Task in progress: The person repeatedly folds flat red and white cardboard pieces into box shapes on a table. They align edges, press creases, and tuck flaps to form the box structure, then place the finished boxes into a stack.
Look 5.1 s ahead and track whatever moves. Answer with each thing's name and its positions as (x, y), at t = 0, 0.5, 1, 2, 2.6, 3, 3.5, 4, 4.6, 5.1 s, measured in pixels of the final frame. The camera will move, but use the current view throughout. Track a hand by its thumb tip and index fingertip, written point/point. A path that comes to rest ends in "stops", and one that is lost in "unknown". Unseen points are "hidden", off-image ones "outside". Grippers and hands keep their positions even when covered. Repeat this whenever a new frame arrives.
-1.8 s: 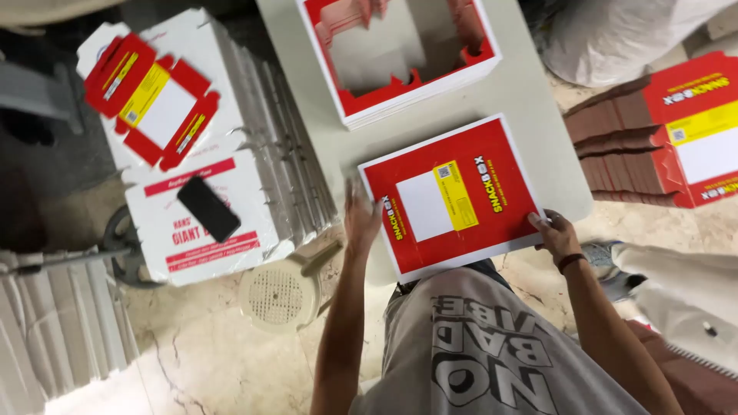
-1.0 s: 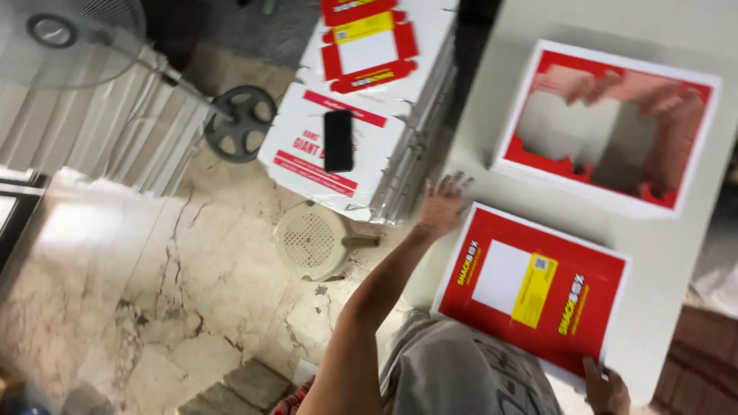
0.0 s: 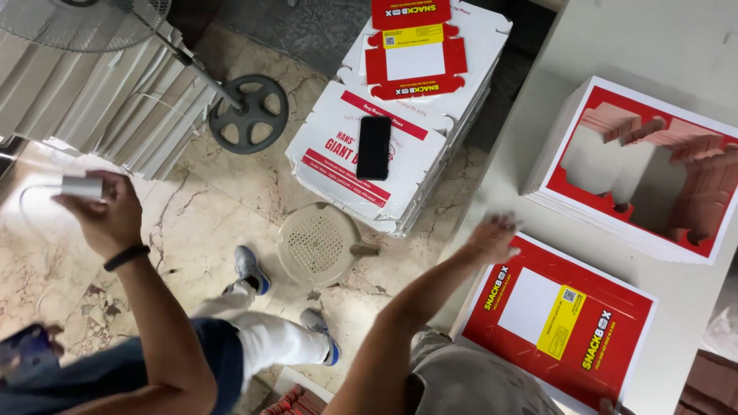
bunch of red Snackbox die-cut box blanks: (553, 319) (557, 324) (548, 326) (519, 336) (537, 358) (606, 390) (603, 346) (530, 333) stops
bunch of red and white cardboard border frames: (553, 319) (557, 324) (548, 326) (519, 336) (537, 358) (606, 390) (603, 346) (530, 333) stops
left hand: (523, 251)/(519, 227) (527, 272)/(535, 245) (529, 269)/(535, 237) (454, 328)/(444, 326) (481, 382)/(459, 342) (499, 356)/(500, 329) (483, 307)/(496, 321) (451, 343)/(445, 321) (452, 345)/(446, 323) (458, 345)/(449, 318)

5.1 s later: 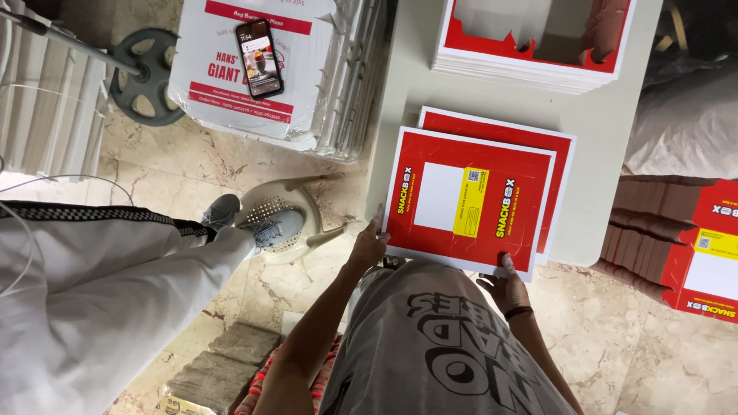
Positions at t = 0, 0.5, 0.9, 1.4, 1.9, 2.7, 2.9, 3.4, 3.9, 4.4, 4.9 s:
bunch of red Snackbox die-cut box blanks: (467, 203) (463, 201) (475, 211) (474, 208) (482, 212) (484, 214) (485, 215) (473, 212) (473, 207) (486, 209) (479, 201)
bunch of red and white cardboard border frames: (467, 203) (463, 201) (475, 211) (474, 208) (482, 212) (484, 214) (485, 215) (473, 212) (473, 207) (486, 209) (479, 201)
left hand: (395, 233)/(385, 211) (477, 245)/(493, 209) (510, 253)/(526, 212) (510, 244)/(529, 204) (525, 245)/(539, 203) (330, 85)/(305, 57) (299, 63)/(260, 28) (518, 229)/(533, 217) (495, 243)/(530, 213) (492, 239)/(531, 205) (473, 225)/(516, 226)
right hand: (506, 253)/(494, 253) (507, 254)/(492, 254) (537, 260)/(512, 255) (531, 260)/(516, 251) (537, 244)/(534, 262) (538, 231)/(546, 251) (538, 228)/(558, 243) (531, 223)/(534, 251) (542, 183)/(542, 205) (553, 161)/(554, 188) (604, 269)/(586, 269)

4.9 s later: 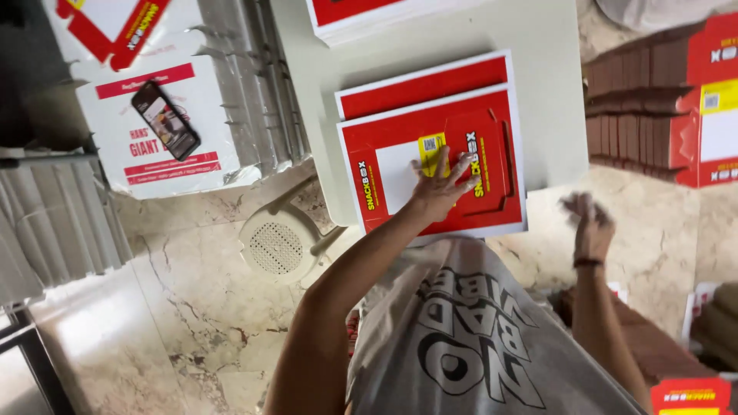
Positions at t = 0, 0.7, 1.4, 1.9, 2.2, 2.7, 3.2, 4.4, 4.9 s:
bunch of red Snackbox die-cut box blanks: (432, 168) (446, 170) (449, 168) (451, 162) (457, 154) (459, 153) (458, 149) (398, 175) (402, 164)
bunch of red and white cardboard border frames: (432, 168) (446, 170) (449, 168) (451, 162) (457, 154) (464, 154) (458, 149) (398, 175) (402, 162)
left hand: (434, 196)/(480, 178) (453, 207)/(491, 170) (445, 224)/(471, 185) (405, 236)/(419, 188) (423, 227)/(434, 176) (422, 215)/(438, 172) (393, 186)/(423, 145) (420, 265)/(415, 245) (434, 227)/(439, 189)
right hand: (587, 192)/(572, 194) (472, 212)/(475, 204) (438, 242)/(447, 245) (413, 233)/(429, 232) (434, 224)/(437, 249) (431, 222)/(435, 248) (413, 238)/(412, 235) (551, 189)/(532, 190) (458, 211)/(474, 235)

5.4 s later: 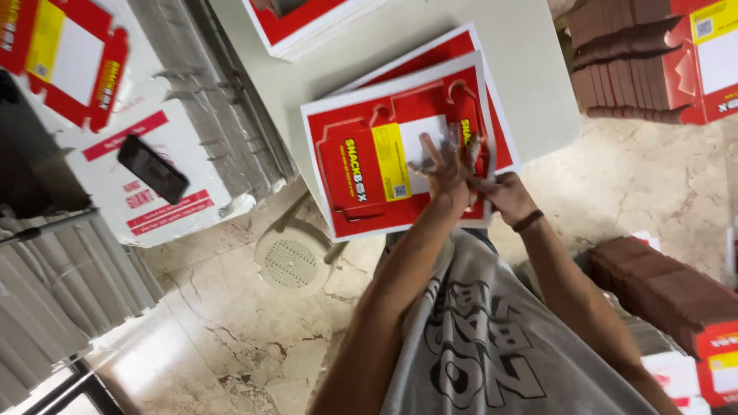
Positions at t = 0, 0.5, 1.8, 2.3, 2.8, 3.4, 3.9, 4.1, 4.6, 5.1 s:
bunch of red Snackbox die-cut box blanks: (398, 156) (418, 145) (425, 154) (430, 151) (426, 158) (427, 155) (428, 158) (426, 159) (431, 159) (424, 157)
bunch of red and white cardboard border frames: (398, 150) (418, 142) (423, 153) (427, 152) (425, 161) (425, 157) (429, 160) (427, 161) (428, 158) (419, 160)
left hand: (448, 188)/(469, 145) (438, 192)/(446, 147) (402, 168)/(405, 144) (360, 137)/(357, 112) (347, 150)/(335, 114) (351, 160)/(341, 127) (352, 168)/(342, 136) (350, 169)/(338, 138) (339, 157)/(335, 129) (334, 164)/(333, 129)
right hand: (476, 181)/(477, 189) (519, 163)/(521, 168) (440, 203)/(438, 215) unknown

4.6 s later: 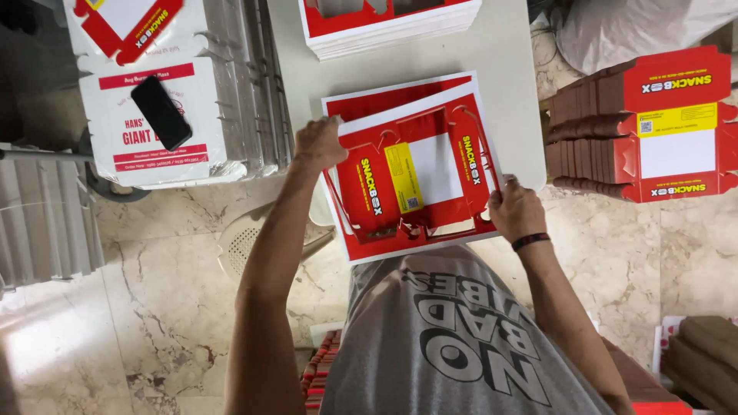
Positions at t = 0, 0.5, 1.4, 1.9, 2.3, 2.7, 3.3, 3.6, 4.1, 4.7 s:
bunch of red Snackbox die-cut box blanks: (415, 175) (410, 173) (412, 173) (412, 173) (412, 173) (412, 173) (405, 174) (391, 188) (408, 156) (466, 158)
bunch of red and white cardboard border frames: (413, 173) (405, 173) (381, 108) outside outside outside stops
left hand: (336, 152)/(340, 128) (331, 156)/(339, 127) (290, 61)/(288, 34) outside outside outside (352, 188)/(329, 169) (328, 186)/(321, 175) (313, 173)/(312, 166) (379, 145)/(378, 132)
right hand: (493, 197)/(504, 184) (474, 194)/(488, 186) (474, 126)/(488, 103) outside outside outside (460, 169)/(477, 154) (445, 177)/(453, 166) (478, 143)/(486, 129) (531, 183)/(529, 179)

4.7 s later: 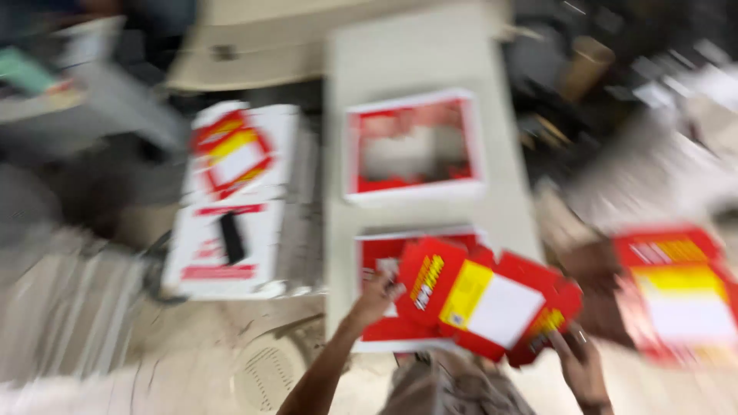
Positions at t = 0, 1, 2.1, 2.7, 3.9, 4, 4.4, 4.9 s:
bunch of red Snackbox die-cut box blanks: (484, 302) (711, 295) (685, 290) stops
left hand: (404, 286)/(404, 273) (634, 241)/(649, 223) (371, 329)/(358, 317) (366, 336)/(361, 323) (379, 334)/(368, 324) (382, 333)/(370, 324) (387, 335)/(373, 325) (391, 336)/(375, 326)
right hand: (551, 333)/(549, 328) outside (492, 328)/(501, 331) (489, 326)/(503, 330) (496, 326)/(503, 327) stops

